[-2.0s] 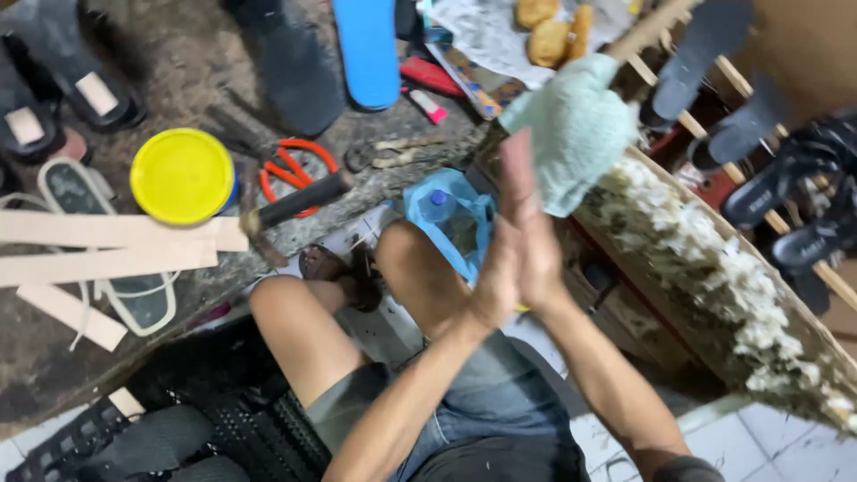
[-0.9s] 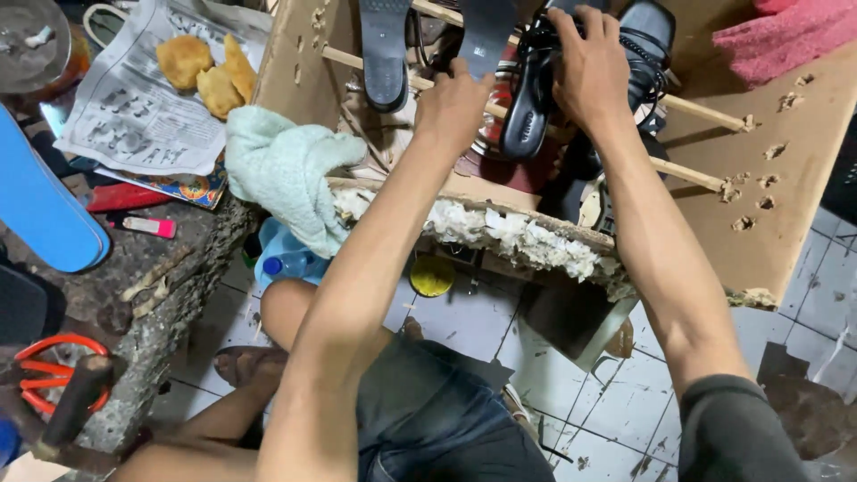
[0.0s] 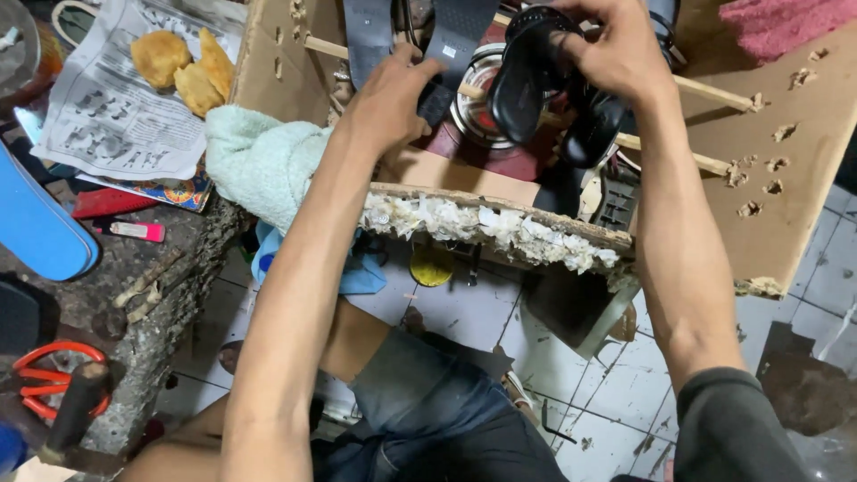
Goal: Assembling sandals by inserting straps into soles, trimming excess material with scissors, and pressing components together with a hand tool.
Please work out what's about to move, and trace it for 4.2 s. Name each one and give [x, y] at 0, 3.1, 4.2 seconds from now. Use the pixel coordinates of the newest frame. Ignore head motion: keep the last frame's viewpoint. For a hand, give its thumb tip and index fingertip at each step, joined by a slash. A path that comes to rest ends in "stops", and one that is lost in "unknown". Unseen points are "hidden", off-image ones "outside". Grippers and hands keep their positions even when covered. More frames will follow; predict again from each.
left hand: [406, 124]/[444, 69] [422, 118]/[448, 50] [380, 145]/[381, 63]
right hand: [557, 34]/[546, 12] [585, 19]/[583, 3] unknown

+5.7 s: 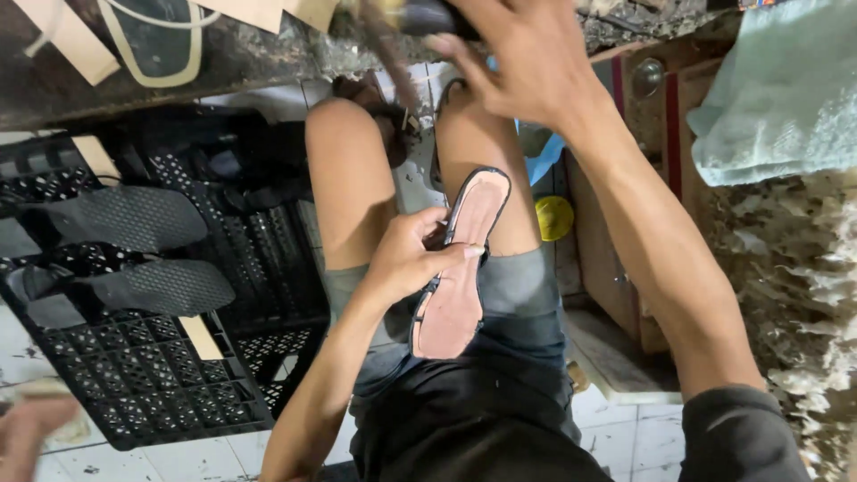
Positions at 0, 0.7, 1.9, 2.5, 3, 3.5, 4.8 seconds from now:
black strappy sandal with pink underside: [459, 265] [462, 265] [495, 284] [502, 292] [499, 291] [500, 291] [431, 271]
hammer with black handle: hidden [589, 232] [631, 208] [598, 233] [601, 263] [608, 299] [584, 278]
left hand: [479, 252]/[450, 247] [492, 240]/[489, 214] [506, 269]/[493, 249] [502, 274]/[491, 248] [496, 279]/[482, 246] [499, 280]/[484, 244] [409, 272]/[394, 254]

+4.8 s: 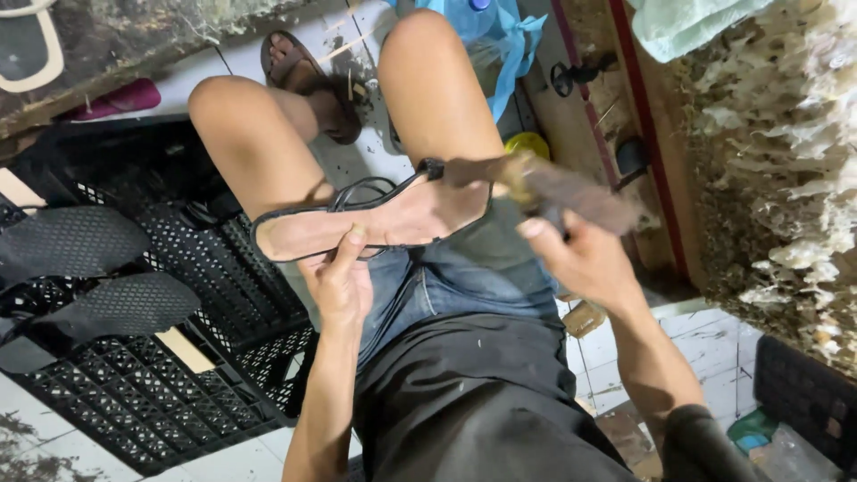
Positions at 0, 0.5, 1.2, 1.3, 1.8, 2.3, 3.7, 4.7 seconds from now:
black strappy sandal with pink underside: [375, 221] [382, 216] [388, 212] [391, 213] [386, 210] [383, 212] [379, 198] [379, 198]
hammer with black handle: [533, 187] [564, 180] [584, 225] [599, 234] [547, 290] [468, 243] outside outside
left hand: [357, 228]/[335, 213] [359, 226]/[339, 211] [365, 226]/[346, 221] [365, 227]/[348, 221] [363, 223]/[342, 219] [379, 228]/[347, 212] outside outside
right hand: [522, 214]/[528, 226] [560, 206]/[544, 265] [575, 249]/[541, 258] [561, 254]/[533, 266] [525, 293]/[514, 297] [464, 255]/[478, 253] outside outside

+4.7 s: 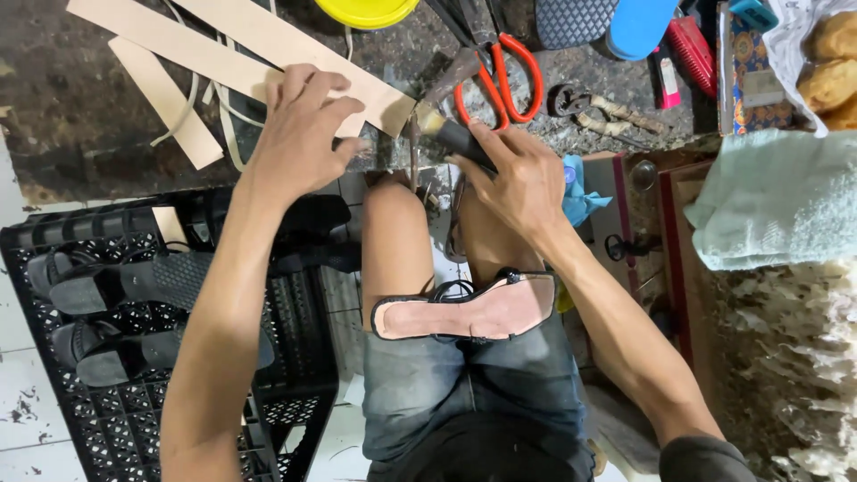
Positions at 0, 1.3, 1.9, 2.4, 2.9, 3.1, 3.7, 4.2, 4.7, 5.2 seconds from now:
hammer with black handle: [445, 131] [398, 66] stops
long beige strip: [284, 47] [364, 74] [432, 82] [271, 139] [374, 118] [381, 124] [378, 125] [394, 111] stops
orange-handled scissors: [491, 64] [491, 64] [491, 64] [482, 55] [535, 172] [530, 180] [525, 172] stops
left hand: [363, 148]/[358, 111] [383, 84]/[351, 72] [299, 123]/[303, 104] [467, 168]/[440, 139] [450, 98]/[436, 93] [482, 105]/[467, 93] [482, 110]/[478, 99] [487, 95]/[473, 85] [490, 103]/[476, 93] [487, 96]/[471, 87]
right hand: [457, 156]/[474, 126] [482, 118]/[457, 82] [547, 160]/[541, 135] [482, 109]/[501, 79] [530, 183]/[520, 189] [520, 200]/[508, 186] [515, 182]/[509, 190] [527, 180]/[504, 178] [511, 180]/[505, 180] [522, 179]/[504, 182]

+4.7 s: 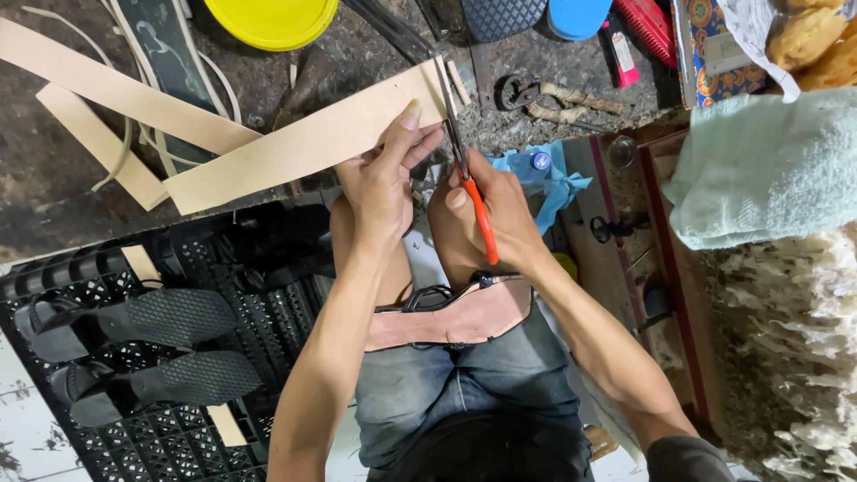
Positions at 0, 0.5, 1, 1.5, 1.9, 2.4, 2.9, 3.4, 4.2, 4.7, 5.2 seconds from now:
long beige strip: [308, 143] [309, 141] [305, 150] [284, 151] [284, 156] [287, 157] [275, 163] [305, 145] [289, 156] [292, 153] [288, 160]
left hand: [415, 113]/[401, 103] [409, 107]/[395, 98] [423, 119]/[409, 107] [398, 111]/[382, 95] [407, 120]/[389, 104] [410, 115]/[398, 105] [414, 122]/[396, 108] [395, 121]/[363, 91] [405, 121]/[374, 92] [403, 113]/[378, 93] [416, 117]/[402, 106]
right hand: [448, 192]/[451, 186] [458, 189]/[451, 189] [445, 200]/[449, 190] [450, 189]/[466, 206] [449, 210]/[446, 192] [442, 199]/[460, 206] [441, 208]/[442, 191] [439, 198]/[482, 210] [440, 202]/[450, 202] [439, 211]/[442, 194] [435, 208]/[447, 197]

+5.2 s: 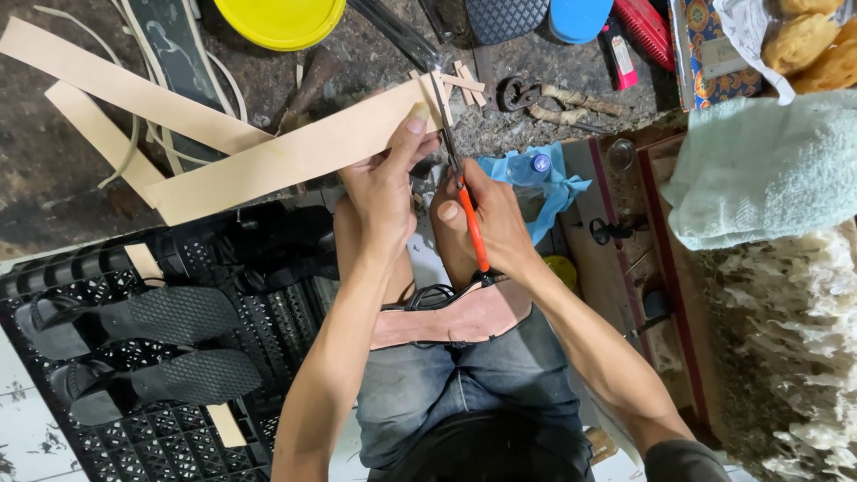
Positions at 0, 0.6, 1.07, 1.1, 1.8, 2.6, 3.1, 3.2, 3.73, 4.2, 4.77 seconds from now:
black strappy sandal with pink underside: [447, 319] [447, 319] [447, 319] [447, 319] [451, 323] [463, 322] [460, 332] stops
long beige strip: [295, 155] [182, 127] [184, 81] [180, 74] [295, 210] stops
orange-handled scissors: [459, 182] [448, 137] [389, 51] [392, 42] [387, 72] hidden hidden hidden hidden hidden hidden
small beige cut piece: hidden hidden hidden hidden [455, 99] [453, 384] [447, 348] [441, 345] [439, 341] [445, 340] [445, 333]
left hand: [421, 114]/[407, 104] [381, 134]/[331, 101] [262, 157]/[237, 142] [267, 159]/[243, 145] [429, 365]/[408, 295] [420, 347]/[405, 303] [429, 360]/[412, 313] [430, 360]/[414, 316] [426, 360]/[414, 321] [424, 337]/[412, 317] [427, 332]/[416, 320]
right hand: [438, 204]/[450, 195] [444, 167]/[463, 167] [389, 99]/[392, 76] [394, 100]/[389, 76] [467, 97]/[470, 102] [461, 387]/[473, 371] [464, 344]/[463, 337] [463, 340]/[463, 334] [460, 338]/[457, 338] [461, 339]/[458, 340] [462, 338]/[472, 324]

